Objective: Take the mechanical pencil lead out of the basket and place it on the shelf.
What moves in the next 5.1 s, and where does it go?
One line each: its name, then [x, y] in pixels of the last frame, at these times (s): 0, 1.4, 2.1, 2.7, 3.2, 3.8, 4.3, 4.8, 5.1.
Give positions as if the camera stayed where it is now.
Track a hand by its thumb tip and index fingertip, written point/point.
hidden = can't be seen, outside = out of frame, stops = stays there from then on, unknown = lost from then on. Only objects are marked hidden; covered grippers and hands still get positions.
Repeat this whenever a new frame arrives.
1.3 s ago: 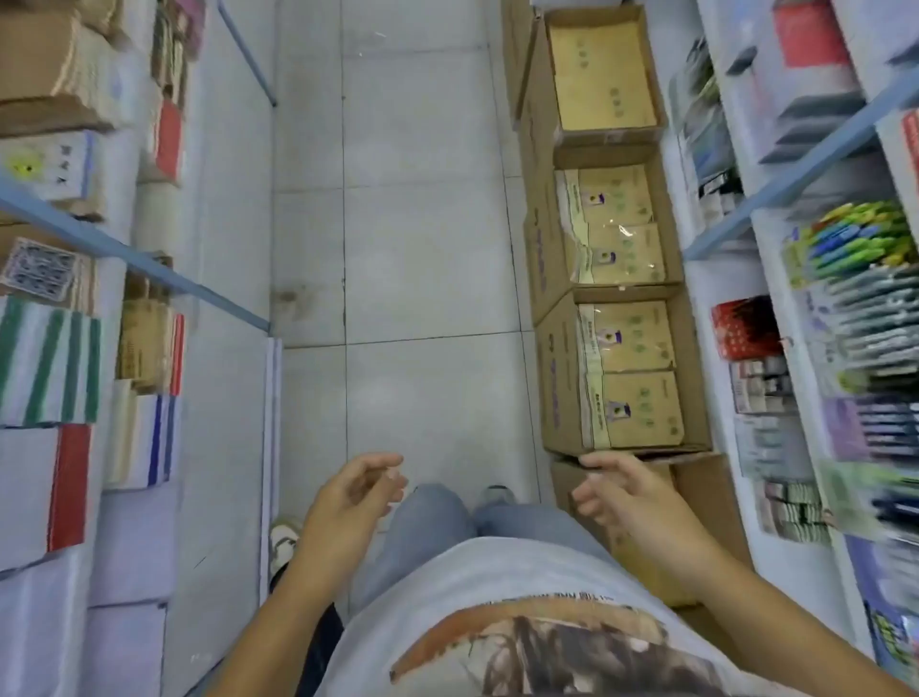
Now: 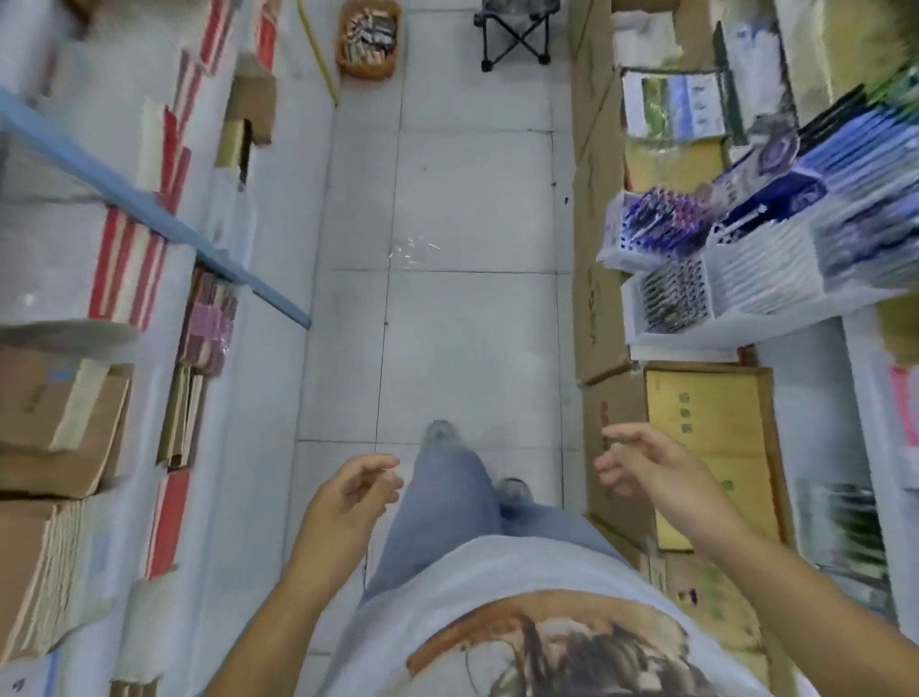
left hand: [388, 475]/[400, 466] outside outside outside outside outside/[382, 2] [386, 39]/[377, 51] stops
right hand: [616, 446]/[601, 435] outside outside outside outside outside [387, 29]/[364, 21] [386, 31]/[366, 20] [382, 31]/[371, 26]

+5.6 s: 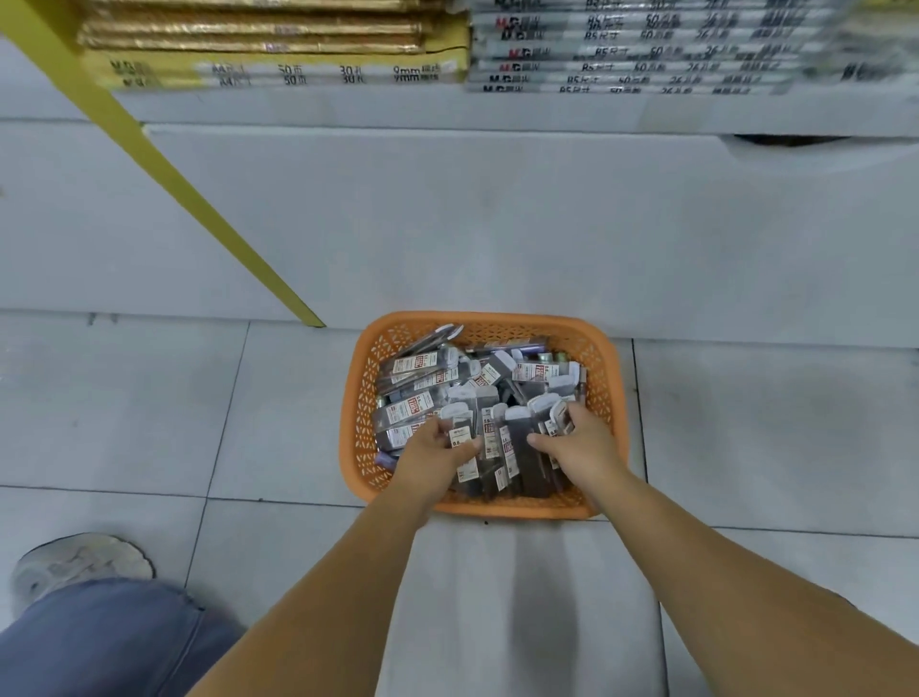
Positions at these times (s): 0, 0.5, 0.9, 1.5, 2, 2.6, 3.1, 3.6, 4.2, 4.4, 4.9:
bunch of pencil lead cases: [500, 446] [497, 326] hidden hidden hidden hidden hidden hidden hidden hidden hidden
left hand: [483, 437]/[458, 421] [520, 347]/[502, 295] unknown
right hand: [526, 435]/[541, 411] [484, 273]/[504, 271] unknown

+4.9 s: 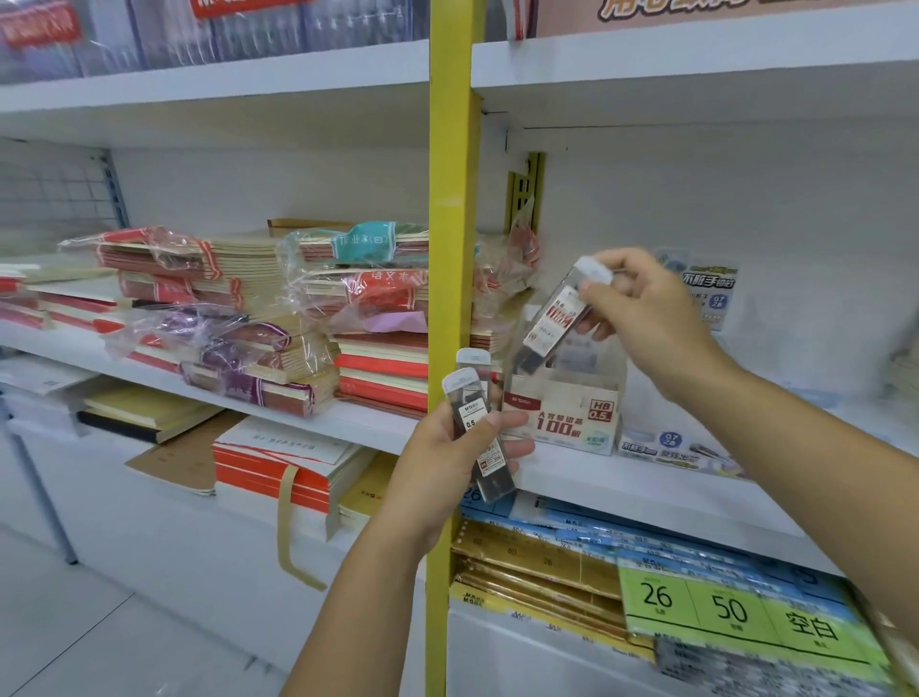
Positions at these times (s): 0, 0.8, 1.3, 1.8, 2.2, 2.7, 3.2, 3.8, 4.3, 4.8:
clear pencil lead case: [561, 315] [537, 345] [534, 345] [531, 345] hidden hidden hidden hidden hidden hidden
clear pencil lead case: hidden hidden [495, 407] [560, 311] [540, 328] [537, 343] stops
clear pencil lead case: hidden hidden hidden [456, 408] [456, 409] [478, 399] [554, 355] [574, 343] stops
left hand: [497, 408]/[509, 392] [486, 408]/[493, 387] [511, 397]/[519, 391] [459, 377]/[489, 391] [460, 381]/[489, 392] [485, 390]/[499, 387] [548, 394]/[541, 357] [568, 425]/[555, 367] [572, 428]/[559, 369] outside
right hand: [582, 280]/[578, 271] [541, 321]/[536, 303] [505, 362]/[503, 353] [581, 274]/[590, 275] [550, 293]/[556, 279] [559, 318]/[551, 304] [576, 314]/[576, 288] [570, 315]/[574, 301] [585, 312]/[583, 282] [675, 663]/[670, 657]

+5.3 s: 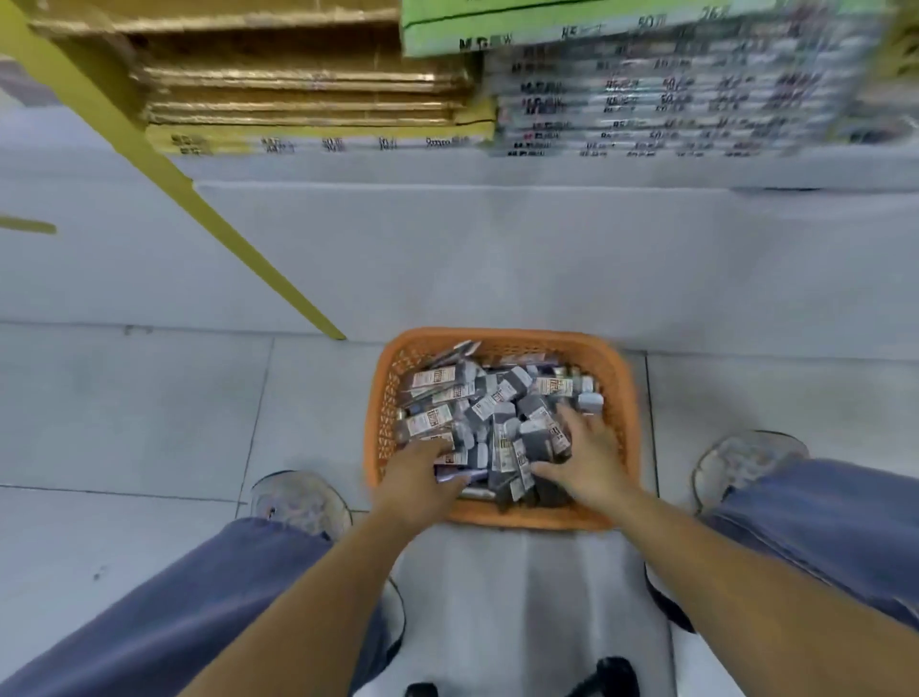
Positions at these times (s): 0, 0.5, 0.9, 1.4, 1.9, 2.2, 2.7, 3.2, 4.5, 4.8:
bunch of pencil lead cases: [510, 453] [527, 463] [526, 455] [509, 426] [446, 361] outside hidden hidden hidden hidden
left hand: [468, 475]/[450, 445] [524, 460]/[493, 434] [503, 449]/[503, 437] [510, 433]/[511, 413] [462, 372]/[480, 346] unknown
right hand: [527, 466]/[561, 406] [530, 461]/[545, 431] [531, 454]/[538, 424] [516, 421]/[518, 400] [460, 342]/[454, 318] unknown

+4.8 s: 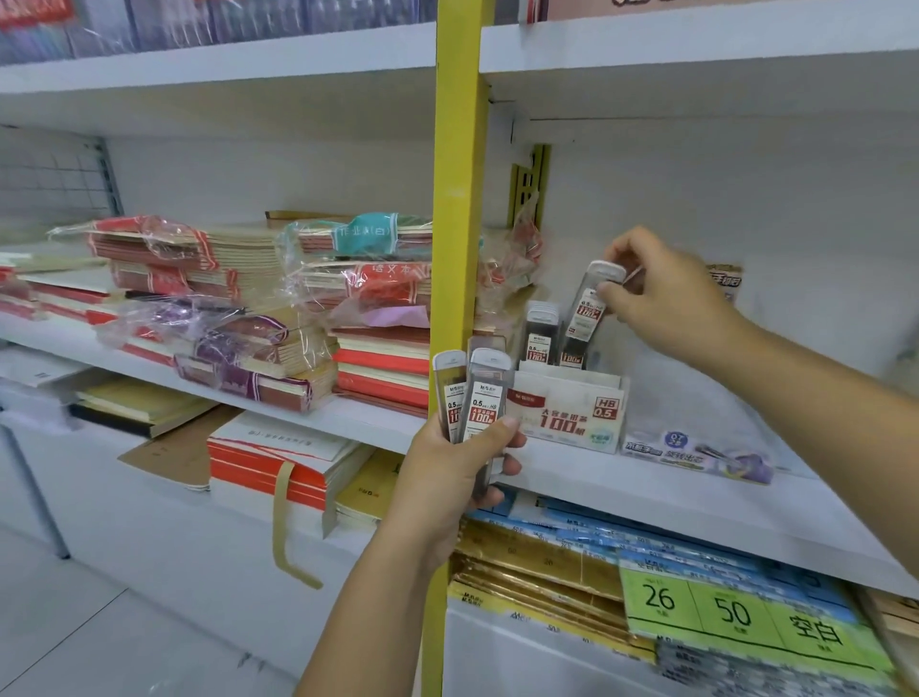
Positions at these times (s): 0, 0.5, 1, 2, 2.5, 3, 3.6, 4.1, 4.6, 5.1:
bunch of pencil lead cases: [474, 407] [475, 409] [507, 403] [480, 391] [508, 400] [495, 394] [487, 400] [487, 401] hidden hidden
clear pencil lead case: [587, 315] [573, 346] [580, 325] hidden hidden hidden hidden hidden hidden hidden
clear pencil lead case: [484, 407] [487, 412] [537, 414] [576, 333] [576, 338] stops
clear pencil lead case: hidden hidden hidden [504, 386] [556, 399] [587, 448] [620, 315] [607, 349] [619, 345] [619, 345]
clear pencil lead case: hidden hidden hidden hidden [524, 396] [511, 394] [504, 401] [504, 402] [563, 430] [594, 468]
clear pencil lead case: hidden hidden hidden hidden hidden hidden hidden hidden [523, 423] [502, 411]
left hand: [511, 413]/[505, 402] [515, 418]/[504, 404] [540, 413]/[545, 398] [496, 403]/[497, 382] [542, 413]/[542, 396] [535, 416]/[530, 408] [504, 399]/[512, 390] [507, 398]/[513, 389] [569, 433]/[573, 423] [540, 421]/[540, 409]
right hand: [597, 285]/[603, 269] [583, 320]/[578, 304] [550, 382]/[552, 371] [577, 306]/[582, 287] [549, 377]/[545, 335] [568, 449]/[563, 411] [621, 304]/[617, 268] [612, 310]/[605, 308] [560, 414]/[547, 371] [571, 461]/[554, 418]

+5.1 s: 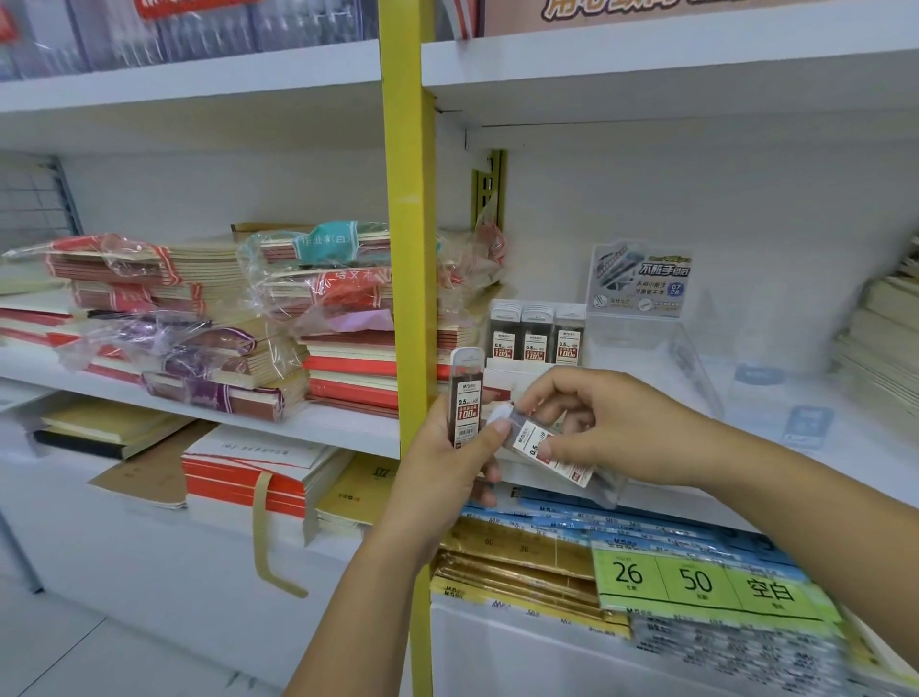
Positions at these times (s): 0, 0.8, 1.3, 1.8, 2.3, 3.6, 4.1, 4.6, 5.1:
clear pencil lead case: [554, 453] [568, 340] hidden hidden hidden hidden hidden hidden hidden
clear pencil lead case: [467, 405] [467, 400] [517, 399] [580, 318] [567, 341] hidden hidden hidden [575, 358]
left hand: [502, 412]/[503, 402] [475, 398]/[486, 393] [519, 400]/[535, 394] [537, 416]/[520, 355] [539, 424]/[520, 364] outside outside outside outside
right hand: [533, 448]/[513, 409] [562, 312]/[570, 305] [527, 362]/[511, 335] [586, 296]/[587, 278] [573, 309]/[568, 298] outside outside outside outside

